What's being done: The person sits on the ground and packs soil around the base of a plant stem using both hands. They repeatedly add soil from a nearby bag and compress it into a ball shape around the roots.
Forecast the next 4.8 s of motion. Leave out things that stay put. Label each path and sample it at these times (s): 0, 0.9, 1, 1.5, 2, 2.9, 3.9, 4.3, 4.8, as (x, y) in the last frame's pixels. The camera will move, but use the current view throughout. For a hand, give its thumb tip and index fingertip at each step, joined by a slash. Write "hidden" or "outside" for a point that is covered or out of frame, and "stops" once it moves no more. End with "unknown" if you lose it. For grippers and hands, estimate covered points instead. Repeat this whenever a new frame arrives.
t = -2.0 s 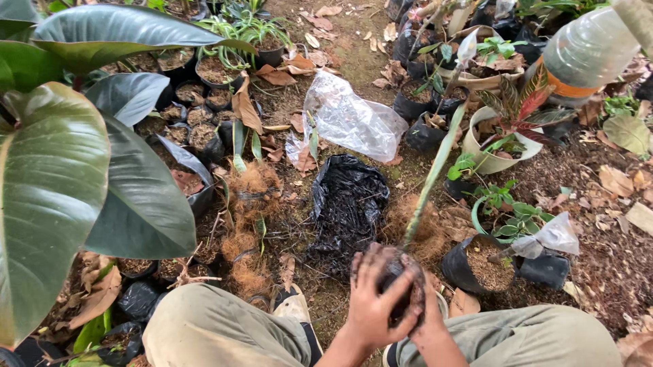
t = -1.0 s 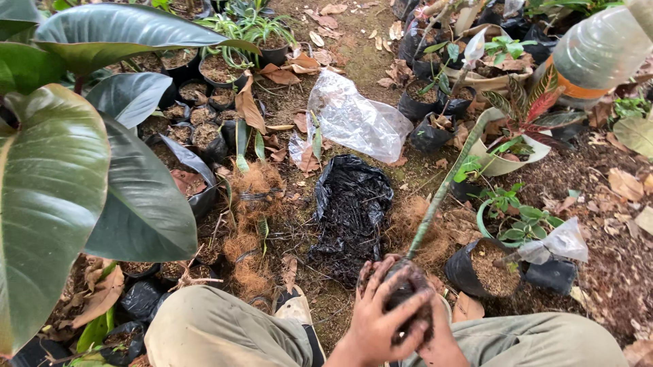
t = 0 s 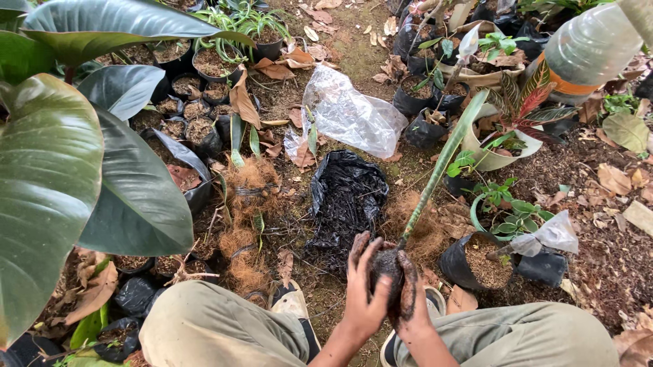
snake plant with soil root ball: (388, 271) (394, 280) (395, 281) (391, 274) (394, 274) (368, 260) (321, 225) (322, 232) (325, 240)
white printed soil bag: hidden hidden hidden hidden hidden (320, 141) (313, 125) (316, 126) (336, 177)
left hand: (384, 273)/(376, 241) (401, 293)/(399, 258) (405, 298)/(405, 265) (392, 279)/(388, 252) (399, 282)/(391, 248) (375, 259)/(366, 237) (306, 208)/(315, 200) (304, 212)/(313, 201) (307, 224)/(315, 213)
right hand: (409, 264)/(389, 256) (416, 266)/(400, 258) (416, 269)/(398, 260) (409, 262)/(389, 259) (410, 262)/(392, 254) (386, 255)/(375, 248) (338, 148)/(335, 155) (346, 142)/(344, 155) (375, 196)/(387, 202)

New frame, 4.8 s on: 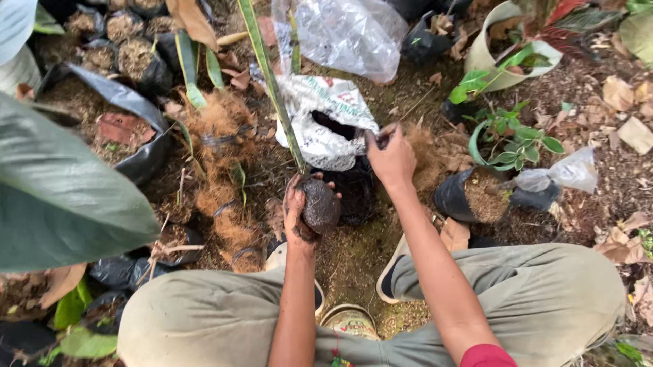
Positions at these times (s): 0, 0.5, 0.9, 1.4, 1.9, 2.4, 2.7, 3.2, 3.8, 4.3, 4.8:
snake plant with soil root ball: (319, 203) (321, 195) (322, 194) (322, 193) (322, 193) (327, 191) (326, 207) (351, 212) (363, 218) stops
left hand: (297, 187)/(303, 170) (309, 174)/(311, 157) (311, 170)/(312, 156) (307, 172)/(307, 158) (305, 166)/(306, 153) (308, 163)/(307, 151) (307, 173)/(305, 162) (366, 213)/(353, 186) (376, 228)/(368, 201) (379, 232)/(375, 211) (381, 230)/(382, 213)
right hand: (370, 138)/(383, 143) (334, 124)/(332, 107) (323, 123)/(338, 92) (337, 115)/(337, 115) (331, 127)/(347, 118) (335, 181)/(330, 160) (325, 238)/(330, 198) (359, 189)/(357, 178) (369, 192)/(359, 189) (371, 191)/(357, 188) (374, 189)/(363, 185)

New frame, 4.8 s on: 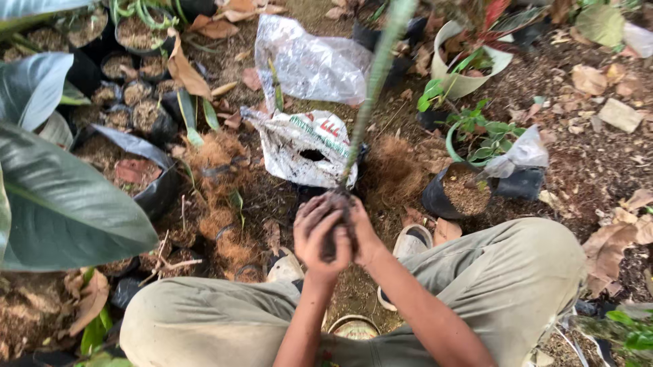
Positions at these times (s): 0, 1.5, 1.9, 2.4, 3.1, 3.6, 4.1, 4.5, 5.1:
snake plant with soil root ball: (334, 219) (324, 219) (323, 214) (334, 206) (355, 233) (356, 234) (354, 228) stops
left hand: (340, 227)/(338, 211) (284, 211)/(288, 187) (302, 207)/(302, 182) (315, 208)/(308, 183) (359, 244)/(342, 219) (359, 247)/(351, 224) (360, 240)/(352, 222) (345, 231)/(332, 207) (363, 232)/(351, 204)
right hand: (342, 196)/(336, 196) (336, 192)/(333, 187) (343, 188)/(339, 184) (351, 186)/(344, 181) (362, 219)/(343, 213) (367, 208)/(345, 214) (361, 203)/(340, 210) (363, 201)/(348, 200) (368, 203)/(351, 208)

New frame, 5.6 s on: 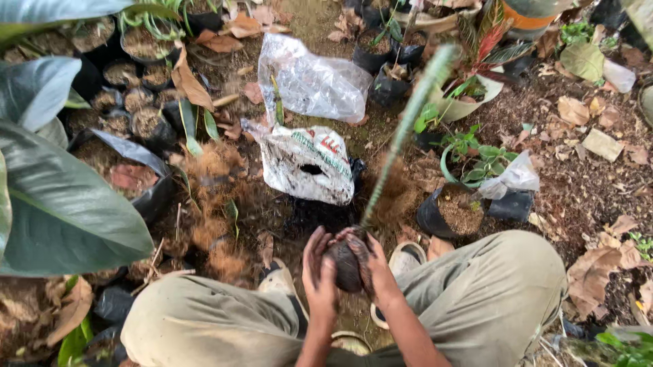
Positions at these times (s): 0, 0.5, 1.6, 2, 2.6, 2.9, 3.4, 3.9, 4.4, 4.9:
snake plant with soil root ball: (348, 261) (306, 268) (314, 258) (313, 256) (315, 249) (317, 247) (326, 249) (326, 252) (327, 253) (327, 242)
handful of dark wet soil: hidden hidden hidden hidden (325, 145) (331, 151) (342, 200) (350, 227) (367, 238) (352, 235)
left hand: (331, 258)/(320, 233) (279, 255)/(302, 243) (279, 233)/(297, 222) (281, 230)/(298, 220) (288, 237)/(305, 226) (289, 237)/(305, 226) (296, 238)/(311, 230) (297, 242)/(312, 231) (298, 242)/(313, 231) (295, 232)/(311, 219)
right hand: (352, 241)/(345, 235) (314, 179)/(329, 167) (302, 152)/(304, 134) (302, 142)/(305, 144) (312, 144)/(321, 137) (331, 128)/(324, 138) (342, 194)/(340, 195) (372, 219)/(362, 210) (380, 211)/(366, 223) (370, 232)/(363, 220)

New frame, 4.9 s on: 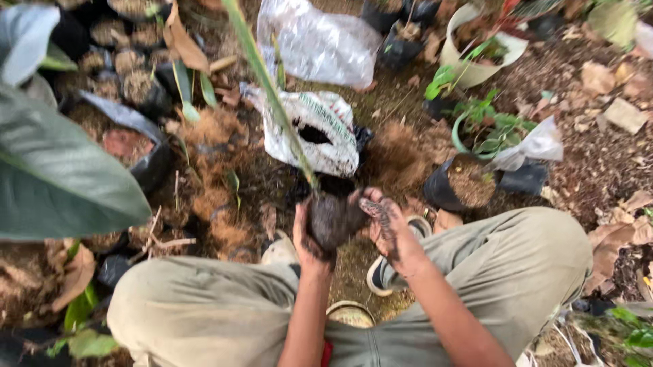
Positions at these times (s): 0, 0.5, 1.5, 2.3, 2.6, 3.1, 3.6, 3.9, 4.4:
snake plant with soil root ball: (330, 218) (331, 214) (360, 221) (353, 244) (361, 235) (352, 235) (346, 234) (361, 233) (361, 233)
left hand: (296, 208)/(313, 195) (300, 200)/(314, 187) (359, 236)/(331, 198) (373, 258)/(349, 227) (369, 263)/(331, 215) (336, 249)/(329, 217) (326, 236)/(325, 215) (372, 240)/(360, 218) (357, 246)/(347, 221)
right hand: (376, 209)/(368, 197) (349, 217)/(356, 192) (382, 204)/(354, 192) (371, 228)/(364, 212) (381, 214)/(357, 208) (374, 211)/(353, 206) (365, 214)/(354, 205) (367, 202)/(358, 203) (367, 204)/(357, 204)

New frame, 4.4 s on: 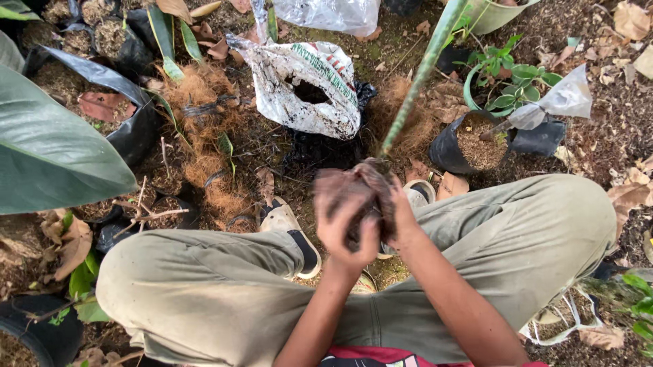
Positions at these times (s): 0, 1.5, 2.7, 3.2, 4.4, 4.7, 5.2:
left hand: (362, 218)/(350, 190) (341, 209)/(344, 181) (365, 220)/(331, 180) (350, 205)/(325, 170) (376, 208)/(361, 179) (349, 205)/(344, 167) (340, 211)/(325, 165)
right hand: (372, 169)/(361, 169) (392, 176)/(364, 174) (381, 176)/(366, 171) (380, 174)/(365, 169) (379, 169)/(359, 169) (380, 174)/(362, 166) (377, 179)/(358, 169)

